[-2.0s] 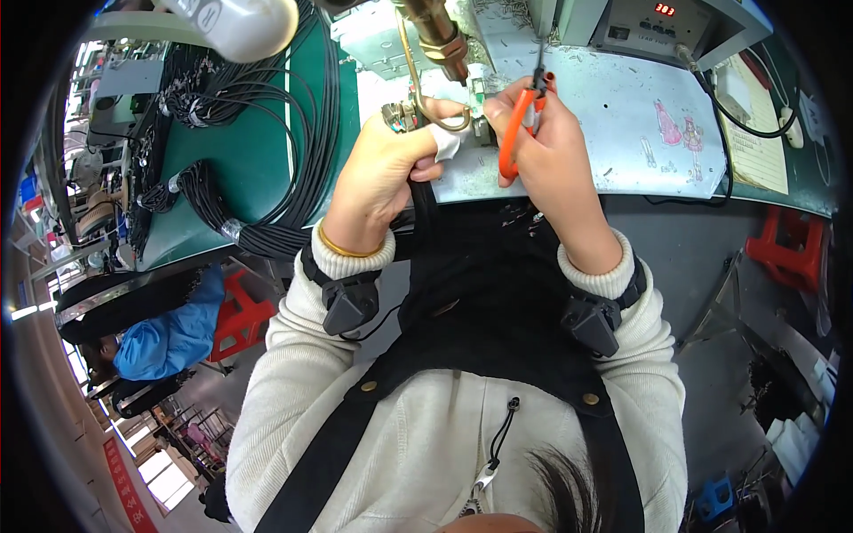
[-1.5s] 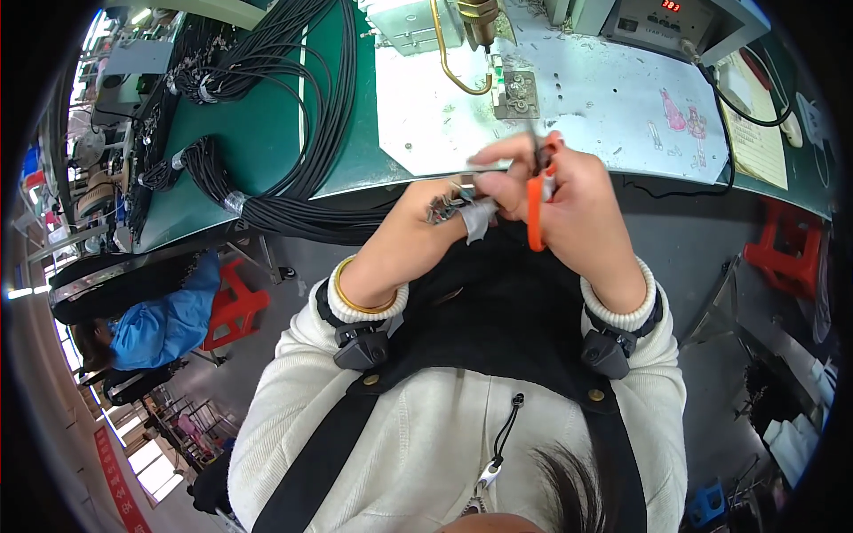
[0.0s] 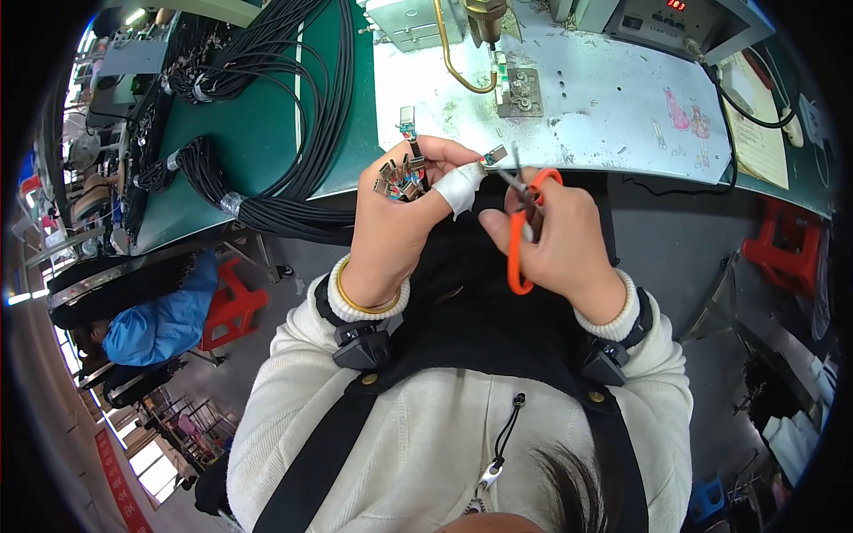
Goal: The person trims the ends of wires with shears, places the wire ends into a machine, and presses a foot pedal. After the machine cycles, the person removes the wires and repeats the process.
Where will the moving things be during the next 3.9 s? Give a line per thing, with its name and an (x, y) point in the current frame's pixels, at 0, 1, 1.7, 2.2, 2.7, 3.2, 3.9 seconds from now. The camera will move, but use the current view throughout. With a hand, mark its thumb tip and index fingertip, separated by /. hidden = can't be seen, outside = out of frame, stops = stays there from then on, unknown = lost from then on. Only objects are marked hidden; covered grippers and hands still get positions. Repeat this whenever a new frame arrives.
orange-handled shears: (528, 203) (544, 63) (550, 70) (649, 196) (582, 190) (536, 182) (552, 262)
bundle of black cables with metal connectors: (403, 177) (417, 73) (417, 79) (432, 203) (445, 214) (472, 285) (427, 196)
left hand: (472, 178)/(472, 157) (470, 79)/(474, 76) (468, 91)/(476, 84) (490, 205)/(512, 190) (496, 230)/(512, 217) (473, 241)/(508, 230) (485, 200)/(490, 182)
right hand: (496, 199)/(515, 203) (505, 74)/(511, 84) (508, 80)/(514, 89) (598, 143)/(596, 145) (521, 175)/(529, 188) (504, 189)/(528, 236) (516, 195)/(511, 178)

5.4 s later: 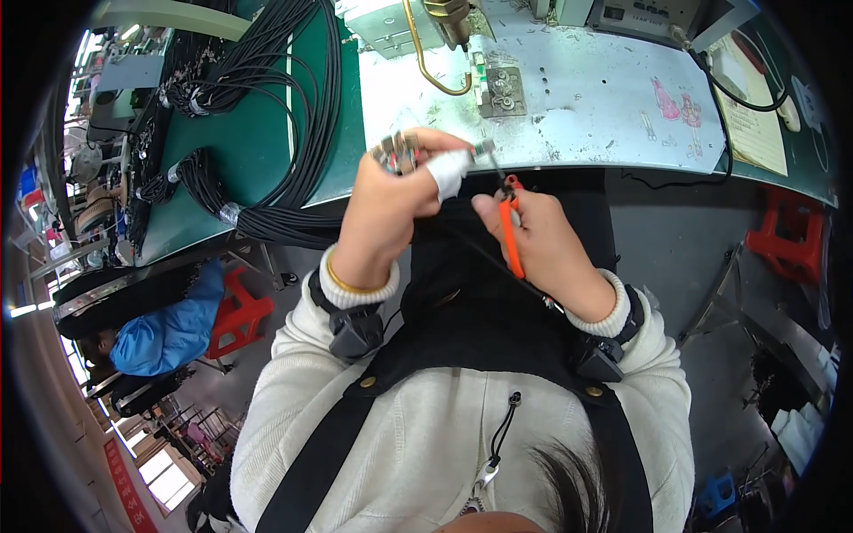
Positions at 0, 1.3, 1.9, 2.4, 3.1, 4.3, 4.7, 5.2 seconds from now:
orange-handled shears: (508, 203) (520, 64) (510, 180) (530, 159) (509, 224) (553, 90) (524, 58) (519, 66)
bundle of black cables with metal connectors: (397, 155) (405, 79) (447, 206) (401, 187) (402, 193) (414, 82) (408, 76) (404, 81)
left hand: (455, 161)/(462, 148) (448, 84)/(456, 80) (475, 202)/(491, 184) (463, 194)/(454, 173) (467, 201)/(466, 179) (449, 91)/(463, 82) (449, 84)/(459, 76) (449, 86)/(454, 82)
right hand: (477, 213)/(504, 224) (489, 74)/(491, 84) (496, 166)/(506, 164) (475, 200)/(480, 202) (495, 184)/(495, 175) (501, 97)/(511, 116) (481, 74)/(491, 82) (482, 77)/(494, 84)

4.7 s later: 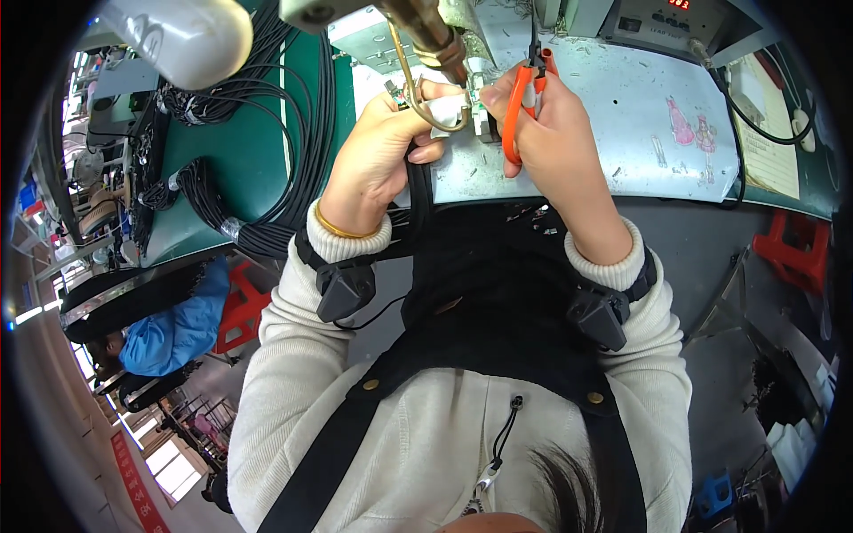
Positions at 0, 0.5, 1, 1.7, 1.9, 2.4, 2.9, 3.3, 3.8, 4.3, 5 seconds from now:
orange-handled shears: (530, 76) (524, 84) (536, 215) (525, 69) (528, 73) (534, 76) (556, 160) (551, 200) (532, 73) (531, 71) (545, 106)
bundle of black cables with metal connectors: (404, 96) (400, 102) (390, 201) (402, 97) (402, 98) (407, 98) (390, 176) (388, 215) (404, 99) (401, 92) (396, 127)
left hand: (448, 105)/(459, 95) (447, 107)/(453, 101) (444, 200)/(456, 185) (449, 102)/(459, 96) (450, 101)/(458, 100) (453, 106)/(456, 100) (446, 185)/(459, 166) (445, 203)/(451, 186) (453, 102)/(458, 99) (453, 103)/(456, 103) (450, 138)/(458, 128)
right hand: (482, 95)/(494, 102) (483, 98)/(497, 103) (489, 192)/(496, 196) (484, 86)/(494, 104) (484, 88)/(493, 104) (490, 92)/(494, 103) (499, 160)/(498, 172) (502, 196)/(497, 203) (490, 91)/(497, 103) (484, 82)/(494, 97) (494, 114)/(499, 127)

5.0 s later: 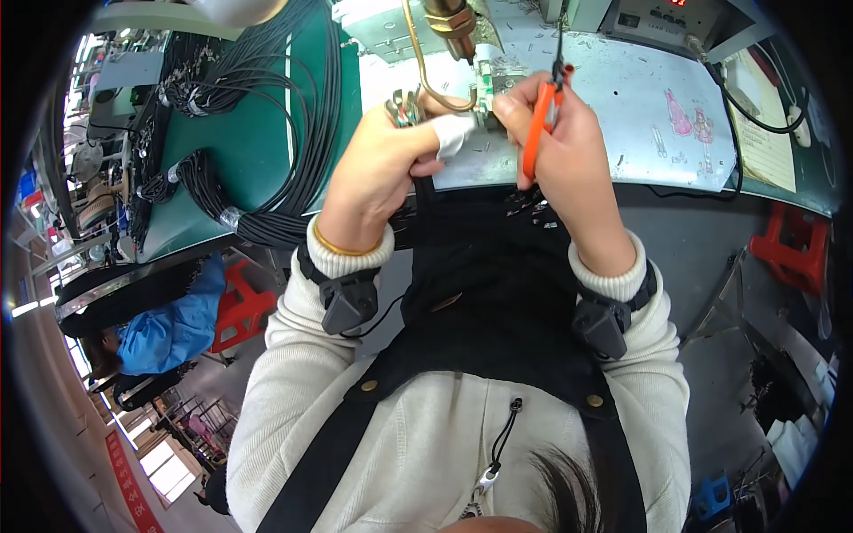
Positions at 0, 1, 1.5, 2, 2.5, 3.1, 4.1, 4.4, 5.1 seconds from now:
orange-handled shears: (550, 93) (521, 219) (525, 209) (513, 271) (558, 216) (546, 175) (538, 66) (548, 84) (569, 194)
bundle of black cables with metal connectors: (405, 111) (451, 230) (396, 202) (393, 205) (394, 206) (404, 118) (405, 86) (402, 94) (424, 221)
left hand: (459, 122)/(466, 114) (473, 229)/(484, 197) (457, 213)/(452, 190) (452, 224)/(460, 199) (461, 210)/(457, 183) (457, 128)/(465, 120) (455, 93)/(460, 82) (454, 112)/(465, 96) (476, 238)/(491, 207)
right hand: (502, 100)/(506, 113) (477, 198)/(488, 195) (478, 204)/(480, 213) (514, 211)/(490, 197) (493, 201)/(499, 205) (495, 182)/(508, 206) (492, 82)/(499, 88) (499, 93)/(507, 104) (499, 207)/(502, 195)

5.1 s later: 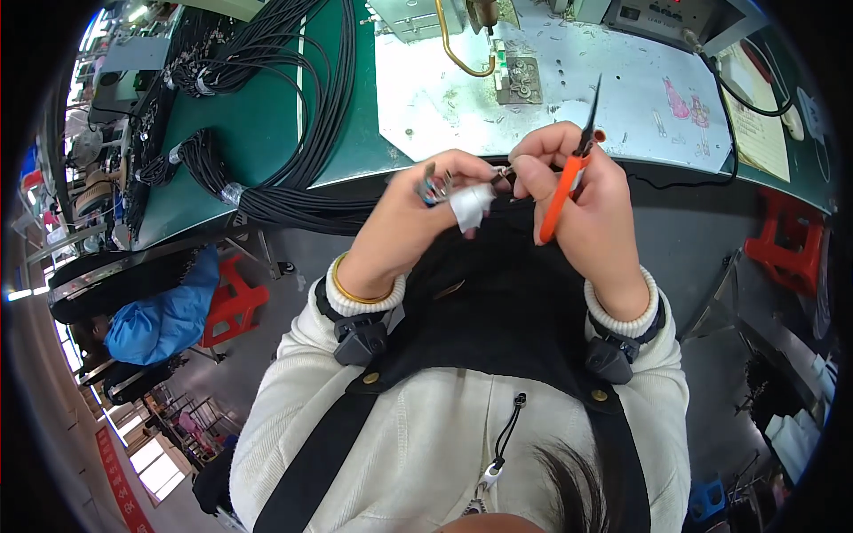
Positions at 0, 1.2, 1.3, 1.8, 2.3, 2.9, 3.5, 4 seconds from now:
orange-handled shears: (577, 160) (550, 244) (551, 228) (591, 195) (523, 192) (541, 45) (543, 45) (577, 108)
bundle of black cables with metal connectors: (435, 188) (441, 167) (441, 168) (448, 161) (431, 146) (433, 60) (432, 60) (412, 120)
left hand: (484, 209)/(500, 178) (495, 189)/(497, 166) (495, 186)/(498, 162) (497, 178)/(503, 156) (487, 155)/(492, 138) (467, 71)/(478, 66) (470, 66)/(475, 66) (460, 134)/(483, 118)
right hand: (511, 171)/(513, 162) (543, 185)/(527, 173) (538, 178)/(531, 169) (528, 178)/(536, 174) (495, 201)/(523, 207) (501, 57)/(509, 69) (506, 61)/(504, 67) (530, 107)/(532, 108)

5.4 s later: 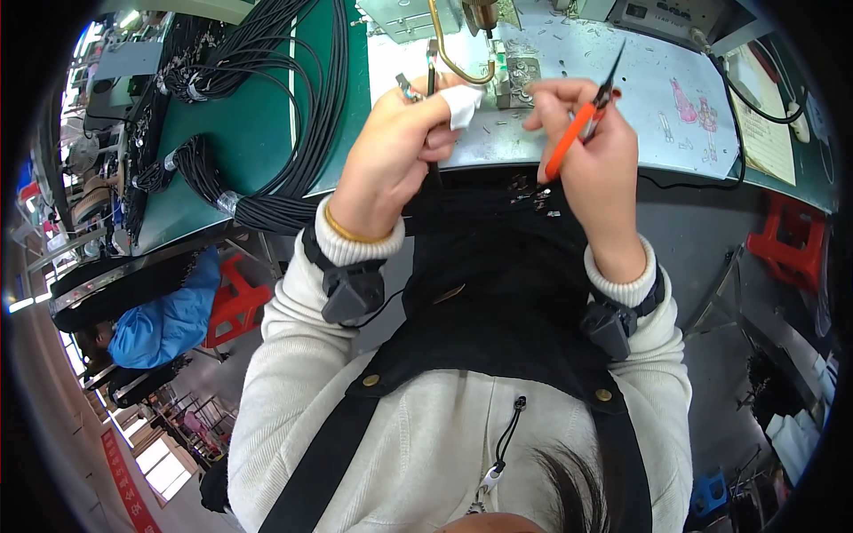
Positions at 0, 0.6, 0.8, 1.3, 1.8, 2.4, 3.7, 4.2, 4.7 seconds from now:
orange-handled shears: (590, 111) (553, 46) (554, 49) (553, 51) (573, 148) (550, 45) (576, 115) (551, 191) (546, 201)
bundle of black cables with metal connectors: (420, 89) (426, 54) (425, 57) (422, 61) (409, 137) (431, 63) (418, 118) (398, 182) (420, 152)
left hand: (465, 97)/(478, 89) (468, 62)/(476, 64) (472, 66)/(474, 67) (472, 70)/(470, 68) (464, 148)/(476, 132) (471, 68)/(479, 64) (465, 127)/(473, 119) (464, 179)/(467, 154) (472, 157)/(479, 137)
right hand: (540, 101)/(533, 95) (506, 61)/(520, 76) (507, 66)/(516, 77) (507, 65)/(516, 74) (515, 135)/(516, 146) (513, 58)/(517, 73) (513, 113)/(519, 128) (510, 180)/(529, 189) (499, 197)/(530, 209)

